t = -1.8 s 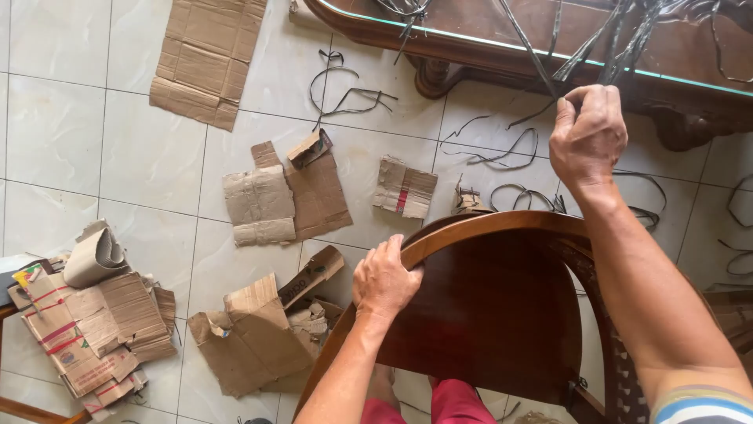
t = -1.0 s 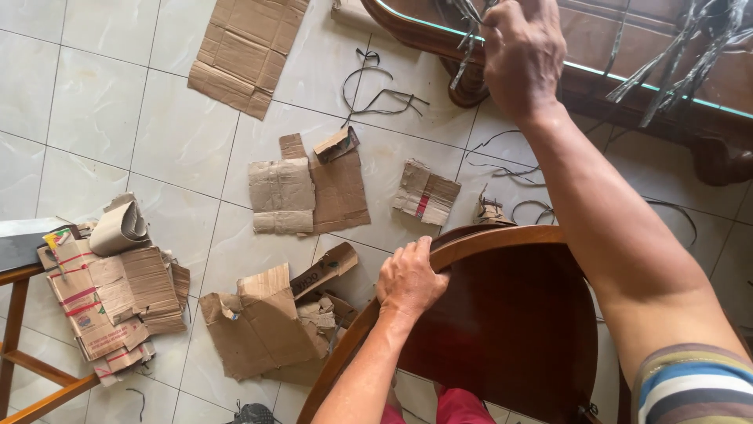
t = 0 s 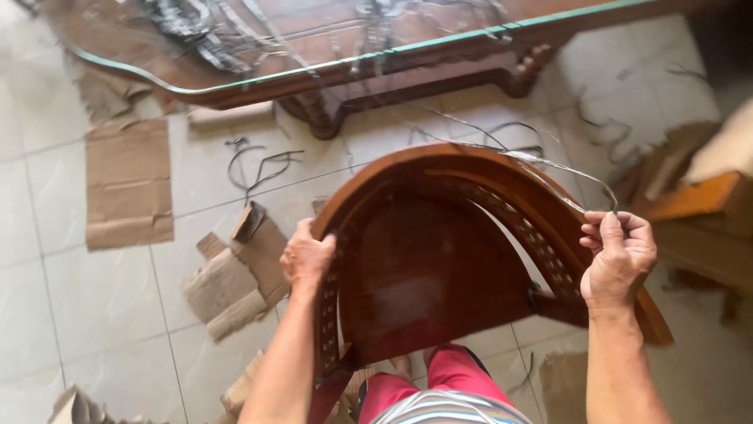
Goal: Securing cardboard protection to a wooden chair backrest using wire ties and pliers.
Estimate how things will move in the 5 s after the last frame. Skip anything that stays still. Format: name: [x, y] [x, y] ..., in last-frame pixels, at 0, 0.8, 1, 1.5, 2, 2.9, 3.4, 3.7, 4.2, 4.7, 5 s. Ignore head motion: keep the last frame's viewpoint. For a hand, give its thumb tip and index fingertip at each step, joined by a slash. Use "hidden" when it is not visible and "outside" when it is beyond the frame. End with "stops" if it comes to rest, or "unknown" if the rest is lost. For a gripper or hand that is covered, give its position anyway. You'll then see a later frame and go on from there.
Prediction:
grey plastic tie string: [529, 159] outside outside outside outside outside outside outside outside outside outside
left hand: [330, 235]/[312, 222] [746, 390]/outside outside outside outside outside outside outside outside outside outside
right hand: [610, 216]/[611, 217] outside outside outside outside outside outside outside outside outside outside

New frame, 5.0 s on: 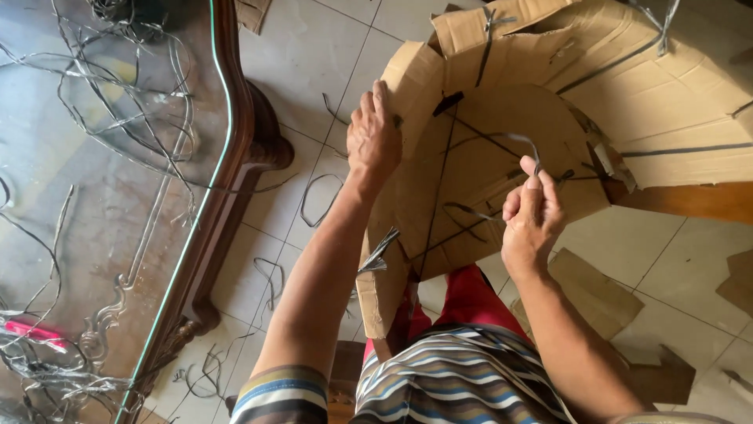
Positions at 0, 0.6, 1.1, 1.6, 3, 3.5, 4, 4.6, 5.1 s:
grey plastic tie string: [532, 153] [475, 139] [423, 101] [390, 138] [415, 124] [409, 119] [423, 122] [417, 120] [400, 79]
left hand: [396, 124]/[376, 83] [400, 133]/[383, 103] [394, 128]/[389, 104] [400, 96]/[404, 84] [408, 122]/[389, 88] [420, 108]/[389, 83] [370, 105]/[379, 127] [365, 82]/[376, 86] [352, 39]/[367, 47]
right hand: [532, 178]/[524, 161] [465, 173]/[461, 162] [421, 130]/[422, 97] [392, 149]/[377, 132] [445, 147]/[442, 146] [429, 112]/[416, 123] [412, 113]/[402, 124] [466, 143]/[453, 150] [422, 104]/[410, 110]

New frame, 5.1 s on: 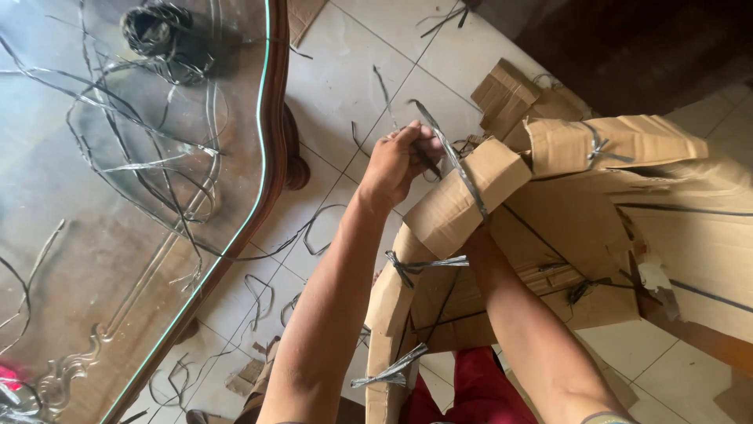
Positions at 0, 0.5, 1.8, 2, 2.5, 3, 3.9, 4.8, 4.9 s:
grey plastic tie string: [456, 165] [473, 182] [474, 148] [463, 141] [471, 148] [471, 145] [469, 175] stops
left hand: [417, 122]/[431, 133] [419, 129]/[443, 148] [493, 232]/[458, 183] [464, 199]/[443, 183] [466, 202]/[453, 162] [464, 201]/[463, 188] [472, 195]/[474, 201] [465, 193]/[470, 199] [465, 188]/[466, 189]
right hand: [472, 190]/[456, 189] [490, 213]/[469, 209] [474, 160]/[460, 186] [466, 164]/[459, 192] [481, 157]/[465, 189] [478, 148]/[462, 177] [462, 180]/[484, 200] [485, 204]/[484, 181] [485, 205]/[482, 184]

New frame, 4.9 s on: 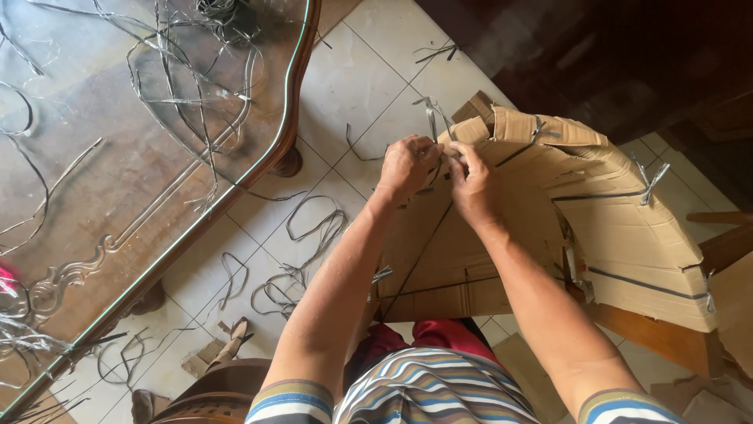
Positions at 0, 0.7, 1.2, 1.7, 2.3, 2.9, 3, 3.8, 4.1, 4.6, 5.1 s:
grey plastic tie string: [440, 141] [434, 142] [442, 154] [436, 154] [447, 163] [443, 167] [438, 165] [447, 134] [452, 134] [444, 141] [441, 148]
left hand: [437, 148]/[438, 151] [439, 160]/[439, 160] [426, 159]/[434, 157] [410, 144]/[412, 149] [437, 120]/[437, 141] [428, 104]/[428, 124] [434, 110]/[434, 128] [451, 149]/[430, 159] [445, 148]/[441, 154] [448, 146]/[440, 151] [442, 142]/[440, 129]
right hand: [450, 160]/[449, 142] [447, 159]/[437, 145] [445, 160]/[439, 168] [470, 186]/[466, 183] [507, 165]/[493, 184] [491, 166]/[482, 179] [499, 168]/[488, 181] [451, 64]/[455, 94] [475, 132]/[470, 122] [451, 153]/[454, 155] [454, 160]/[454, 153]

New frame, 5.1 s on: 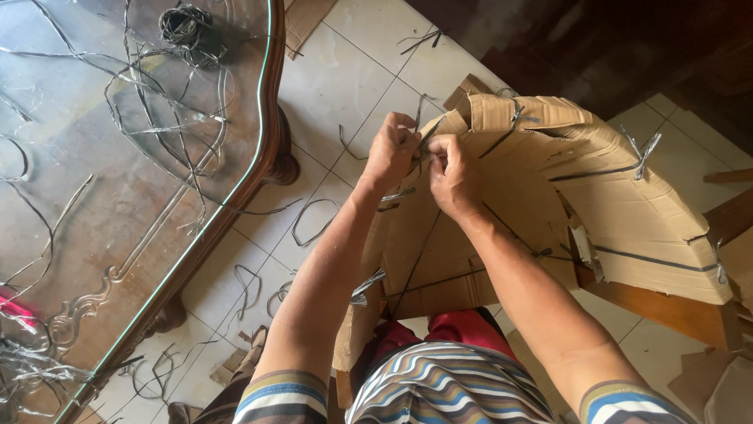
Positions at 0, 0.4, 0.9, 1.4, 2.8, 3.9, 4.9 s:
left hand: [420, 138]/[417, 125] [405, 144]/[407, 127] [415, 152]/[398, 121] [404, 153]/[402, 139] [382, 142]/[385, 151] [418, 169]/[403, 149] [453, 374]/[441, 357]
right hand: [432, 156]/[431, 148] [417, 146]/[419, 143] [424, 143]/[419, 148] [418, 154]/[412, 162] [442, 160]/[445, 171] [513, 323]/[510, 333] [517, 338]/[518, 335]

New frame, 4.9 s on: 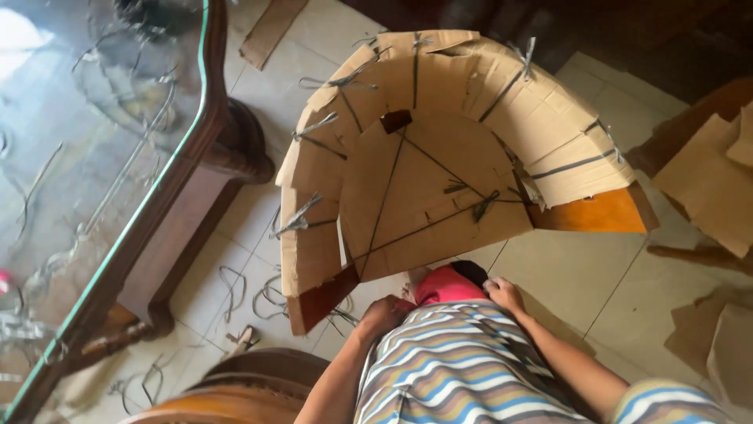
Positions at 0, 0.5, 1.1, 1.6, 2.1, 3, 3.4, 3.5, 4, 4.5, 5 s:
cardboard-wrapped wooden chair: [429, 183] [429, 183] [429, 183] [429, 183] [429, 183] [429, 183] [429, 183] [429, 183] [436, 198] stops
left hand: [415, 311]/[406, 302] [412, 369]/[405, 366] [542, 349]/[532, 342] outside [531, 350]/[517, 334] [457, 376]/[451, 370] [463, 368]/[454, 359] [447, 378]/[439, 372] [427, 397]/[420, 387] outside/[418, 420] [433, 423]/[430, 416]
right hand: [483, 282]/[486, 283] [545, 302]/[544, 300] [607, 245]/[613, 237] [623, 243]/[617, 237] [566, 288]/[562, 284] [590, 300]/[584, 295] [590, 286]/[593, 275] [616, 246]/[639, 233] [652, 208]/[669, 204] [675, 162]/[666, 181] [600, 233]/[623, 208]

